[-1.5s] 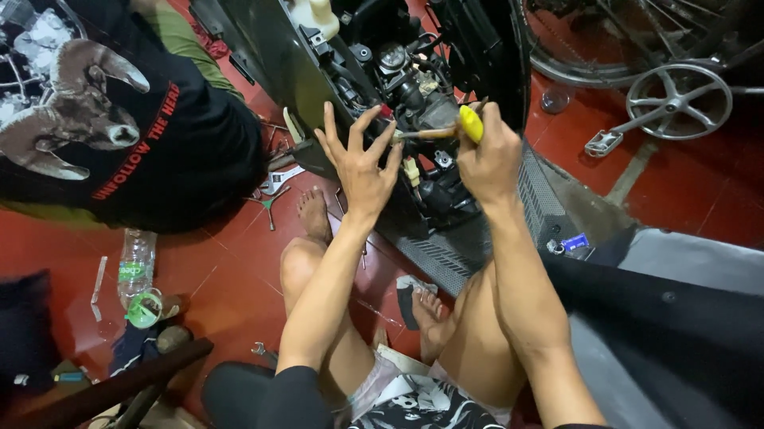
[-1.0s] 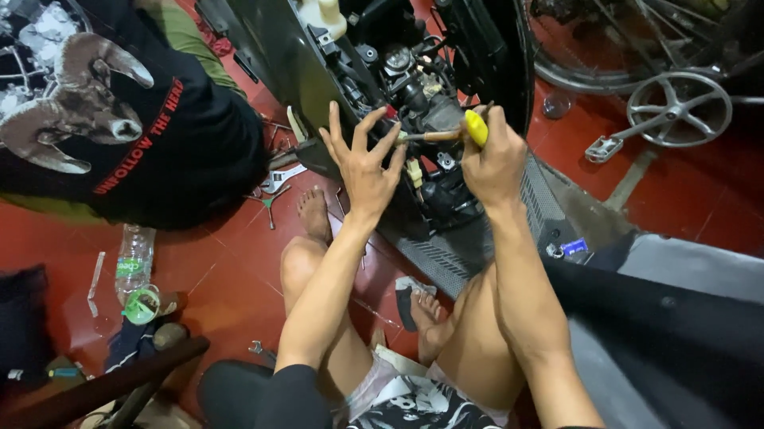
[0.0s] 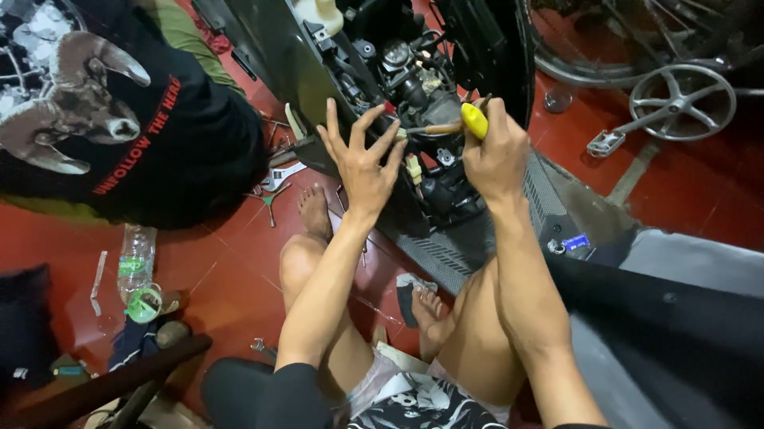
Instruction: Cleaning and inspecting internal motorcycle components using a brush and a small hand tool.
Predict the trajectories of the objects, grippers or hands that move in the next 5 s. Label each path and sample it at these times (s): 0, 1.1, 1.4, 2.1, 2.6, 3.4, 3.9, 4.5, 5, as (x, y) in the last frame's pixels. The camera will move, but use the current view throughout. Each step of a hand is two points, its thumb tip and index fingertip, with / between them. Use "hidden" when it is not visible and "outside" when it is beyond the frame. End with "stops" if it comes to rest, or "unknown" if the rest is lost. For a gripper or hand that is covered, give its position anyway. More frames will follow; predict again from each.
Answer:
thin brown-handled cleaning tool: (446, 127) (445, 131) (445, 133) (445, 128) (446, 139) (444, 134) (446, 135) (444, 135) (435, 144)
yellow utility knife: (474, 120) (477, 120) (477, 117) (476, 119) (477, 120) (471, 123) (472, 130) (472, 131) (451, 136)
right hand: (469, 117)/(476, 111) (463, 115)/(469, 113) (460, 111)/(466, 118) (461, 113)/(468, 117) (456, 119)/(467, 118) (457, 122)/(467, 122) (460, 123)/(466, 121) (464, 125)/(467, 118) (459, 136)/(465, 126)

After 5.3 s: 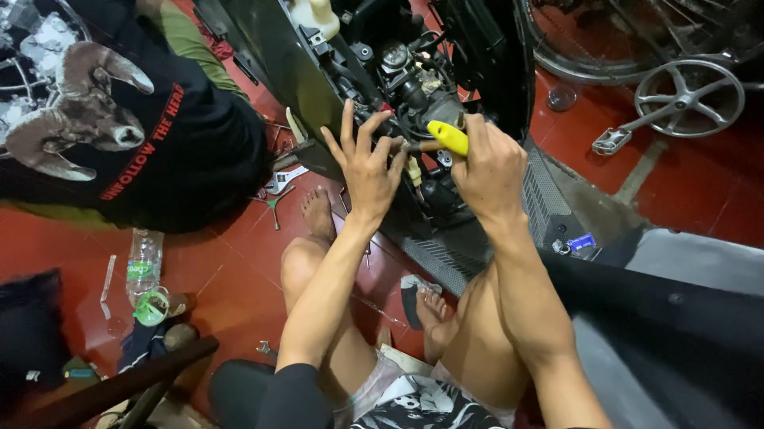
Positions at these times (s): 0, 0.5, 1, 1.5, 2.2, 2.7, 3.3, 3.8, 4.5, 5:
thin brown-handled cleaning tool: (433, 145) (438, 144) (441, 142) (441, 141) (452, 134) (444, 142) (449, 130) (445, 139) (448, 137) (454, 131)
yellow utility knife: (449, 137) (453, 134) (458, 128) (460, 130) (482, 119) (477, 121) (476, 115) (471, 117) (478, 114) (482, 114)
right hand: (452, 139)/(463, 129) (454, 137)/(465, 127) (455, 135)/(468, 120) (457, 135)/(471, 124) (470, 118)/(478, 119) (457, 118)/(466, 126) (468, 117)/(477, 118) (458, 118)/(471, 120) (460, 117)/(471, 113) (466, 113)/(478, 117)

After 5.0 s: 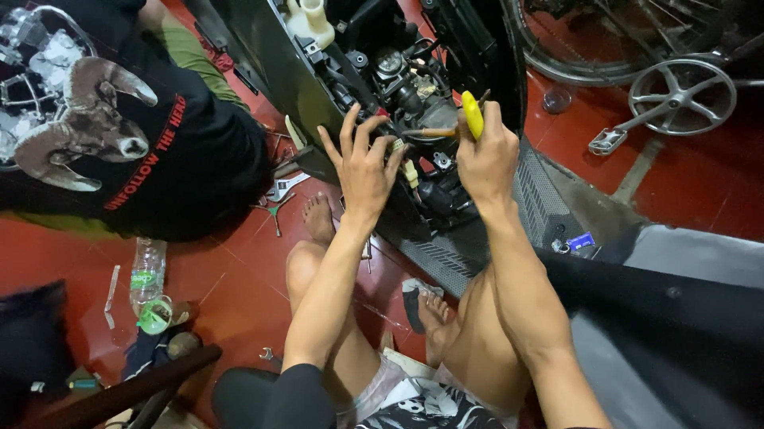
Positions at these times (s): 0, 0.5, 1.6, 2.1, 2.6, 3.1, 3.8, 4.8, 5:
left hand: (403, 143)/(392, 142) (394, 157)/(390, 148) (400, 139)/(393, 136) stops
right hand: (457, 115)/(469, 118) (433, 143)/(447, 116) (448, 122)/(459, 124) (454, 126)/(457, 127) (448, 127)/(452, 128) (442, 129)/(446, 130) stops

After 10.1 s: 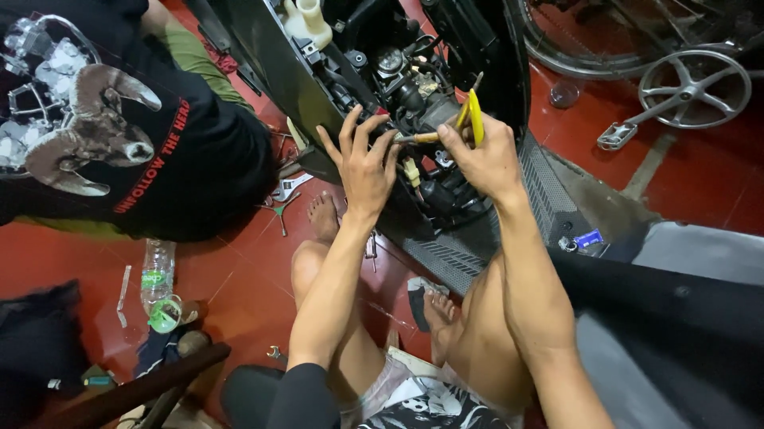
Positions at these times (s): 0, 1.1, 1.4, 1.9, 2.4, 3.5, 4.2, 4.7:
right hand: (437, 127)/(449, 135) (434, 130)/(444, 125) (440, 127)/(451, 123) (437, 131)/(455, 142) (448, 127)/(465, 143) stops

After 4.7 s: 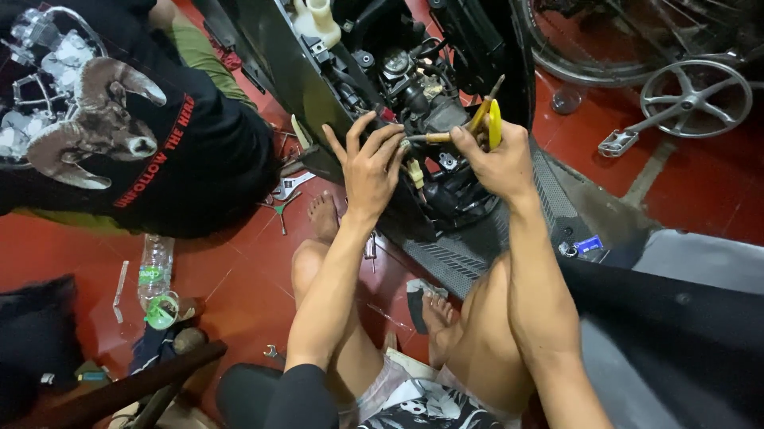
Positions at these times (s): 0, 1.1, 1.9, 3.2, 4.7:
right hand: (451, 129)/(470, 149) (446, 130)/(466, 144) (448, 129)/(466, 144) (459, 118)/(466, 133) (456, 121)/(465, 134)

